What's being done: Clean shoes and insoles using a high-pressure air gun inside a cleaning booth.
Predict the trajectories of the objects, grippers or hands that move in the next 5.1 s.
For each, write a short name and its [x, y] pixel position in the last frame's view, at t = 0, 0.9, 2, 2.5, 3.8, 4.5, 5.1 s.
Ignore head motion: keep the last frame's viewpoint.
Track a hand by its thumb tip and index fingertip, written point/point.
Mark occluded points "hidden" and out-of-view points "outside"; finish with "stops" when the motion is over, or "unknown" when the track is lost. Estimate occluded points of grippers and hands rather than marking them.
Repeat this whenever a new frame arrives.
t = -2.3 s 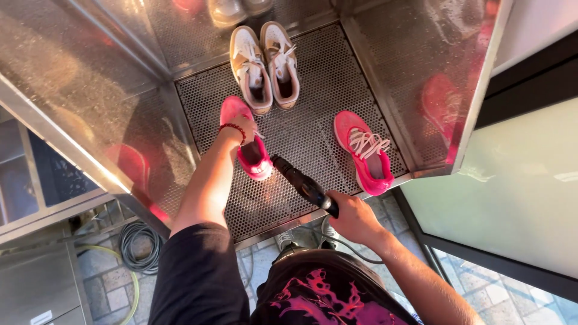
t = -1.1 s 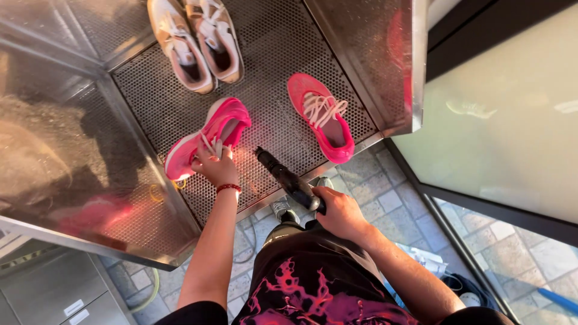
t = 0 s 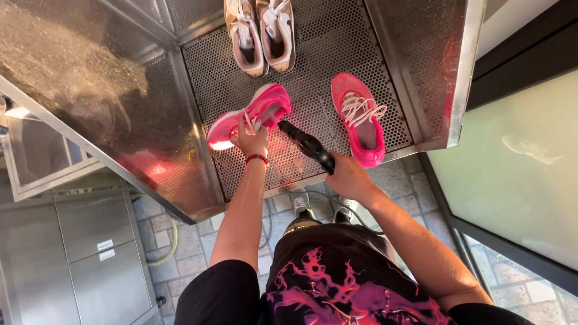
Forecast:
pink sneaker: [248, 117] [246, 117] [245, 99] [218, 99] [183, 48] [160, 37] outside
black high-pressure spray gun: [309, 146] [318, 140] [335, 143] [314, 161] [279, 123] [317, 117] [333, 98]
left hand: [266, 126]/[241, 113] [262, 122]/[242, 112] [258, 123]/[255, 100] [234, 103]/[217, 86] [203, 59]/[179, 31] [194, 44]/[164, 22] [153, 15]/outside
right hand: [332, 173]/[328, 163] [331, 167]/[329, 160] [352, 178]/[351, 164] [341, 191]/[334, 171] [307, 152]/[300, 137] [335, 151]/[332, 132] [337, 127]/[347, 100]

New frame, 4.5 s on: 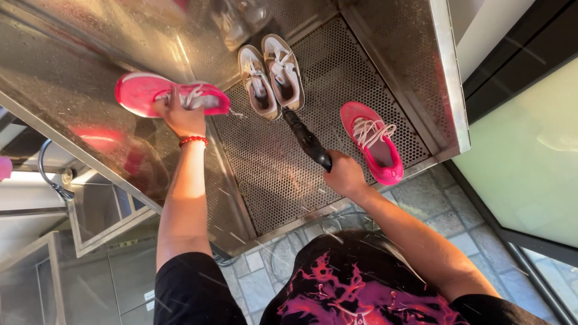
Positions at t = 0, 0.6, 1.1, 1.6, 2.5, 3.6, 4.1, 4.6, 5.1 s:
pink sneaker: [172, 96] [139, 46] [202, 109] [262, 166] [278, 163] [283, 165] [277, 168] [281, 167] [277, 162]
black high-pressure spray gun: [309, 142] [326, 124] [322, 136] [312, 144] stops
left hand: [200, 97]/[174, 84] [163, 80]/[161, 53] [208, 110]/[203, 100] [269, 165]/[264, 159] [281, 187]/[275, 182] [277, 180]/[283, 178] [274, 182]/[277, 178] [275, 181]/[281, 177] [266, 179]/[277, 173]
right hand: [329, 170]/[324, 153] [333, 150]/[338, 125] [331, 160]/[330, 134] [283, 175]/[285, 170] [302, 166]/[307, 163] [301, 172]/[290, 161] [293, 181]/[282, 173] [297, 180]/[291, 175] [299, 185]/[296, 180]

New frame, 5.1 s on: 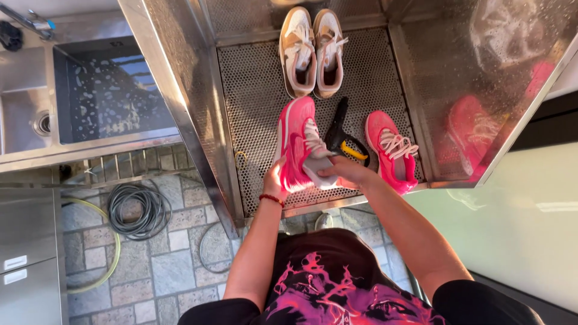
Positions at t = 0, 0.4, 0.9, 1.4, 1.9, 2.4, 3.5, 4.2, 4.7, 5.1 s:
pink sneaker: [298, 143] [302, 141] [300, 137] [277, 130] [248, 127] [240, 135] stops
pink sneaker: [391, 151] [391, 151] [391, 151] [391, 151] [391, 151] [391, 151] [377, 139] [381, 139] [368, 114] [351, 94]
gray-white insole: [321, 171] [331, 175] [339, 177] [392, 112] [361, 9] [357, 18] stops
left hand: [283, 157]/[291, 153] [286, 156]/[297, 150] [285, 153]/[295, 150] [265, 143]/[278, 134] [240, 160]/[237, 164] [247, 168]/[223, 170] [376, 161]/[366, 155] [381, 156]/[359, 139] [362, 119]/[356, 116] [341, 109]/[332, 103]
right hand: [320, 174]/[313, 167] [336, 181]/[329, 177] [355, 187]/[350, 180] [408, 148]/[403, 138] [353, 50]/[353, 43] [355, 53]/[363, 46] [380, 164]/[385, 166] [379, 157]/[373, 157] [372, 127]/[367, 125] [356, 120]/[352, 123]

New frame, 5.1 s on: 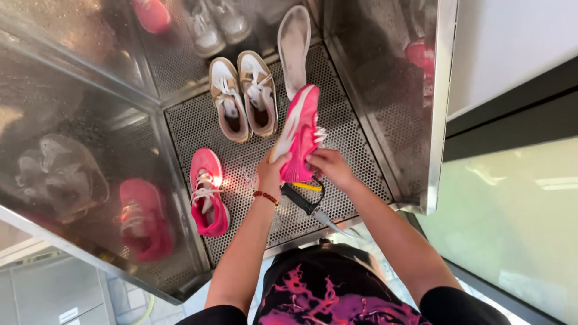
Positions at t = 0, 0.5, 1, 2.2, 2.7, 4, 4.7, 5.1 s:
pink sneaker: [299, 134] [316, 145] [315, 149] [308, 157] [347, 147] [352, 158] stops
gray-white insole: hidden hidden hidden [340, 175] [371, 177] [326, 67] [319, 50] [316, 53]
left hand: [288, 153]/[284, 146] [307, 167]/[296, 150] [307, 171]/[298, 156] [291, 169]/[294, 163] [327, 162]/[328, 158] [326, 96]/[320, 85] [292, 73]/[270, 62] [282, 79]/[280, 74]
right hand: [310, 158]/[309, 161] [313, 173]/[311, 166] [319, 179]/[312, 171] [357, 168]/[353, 173] [363, 191]/[372, 191] [352, 173]/[358, 154] [338, 98]/[351, 83] [330, 81]/[335, 83]

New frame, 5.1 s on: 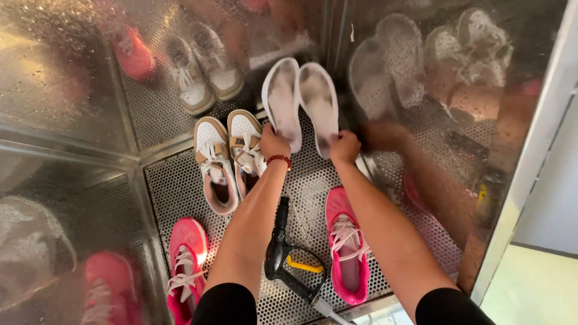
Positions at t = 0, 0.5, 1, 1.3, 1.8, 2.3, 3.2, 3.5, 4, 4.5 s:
black high-pressure spray gun: [283, 254] [283, 254] [283, 256] [289, 260] outside outside outside outside outside outside
gray-white insole: [282, 103] [283, 99] [308, 96] stops
gray-white insole: [319, 107] [325, 99] [369, 197] stops
left hand: [277, 132]/[275, 125] [288, 131]/[264, 119] [239, 276]/[236, 266] [250, 302]/[252, 286] [256, 324]/[262, 310] outside outside outside outside outside
right hand: [330, 138]/[336, 139] [329, 129]/[344, 126] [285, 288]/[297, 258] [293, 284]/[305, 266] outside outside outside outside outside outside

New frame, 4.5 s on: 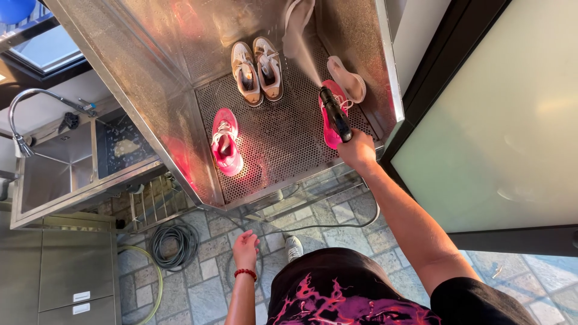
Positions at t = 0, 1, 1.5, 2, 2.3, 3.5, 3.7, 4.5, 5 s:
black high-pressure spray gun: [336, 116] [350, 123] [368, 130] [340, 111] [329, 116] [333, 111] [332, 111] [331, 107] [332, 104]
gray-white insole: [347, 79] [347, 79] [346, 86] [304, 30] [305, 31] [303, 31] [303, 29] [312, 12] [313, 19]
left hand: [254, 235]/[252, 231] [291, 118]/[289, 110] [334, 78]/[339, 79] [301, 38]/[299, 44] [295, 34]/[298, 40] [291, 39]/[309, 46] [293, 37]/[308, 45] [293, 22]/[303, 27] [295, 35]/[307, 41]
right hand: [342, 142]/[343, 138] [346, 146]/[349, 146] [357, 151]/[357, 149] [340, 135]/[343, 132] [336, 138]/[338, 131] [337, 136]/[339, 128] [336, 135]/[338, 129] [334, 134]/[338, 123] [336, 132]/[336, 125]

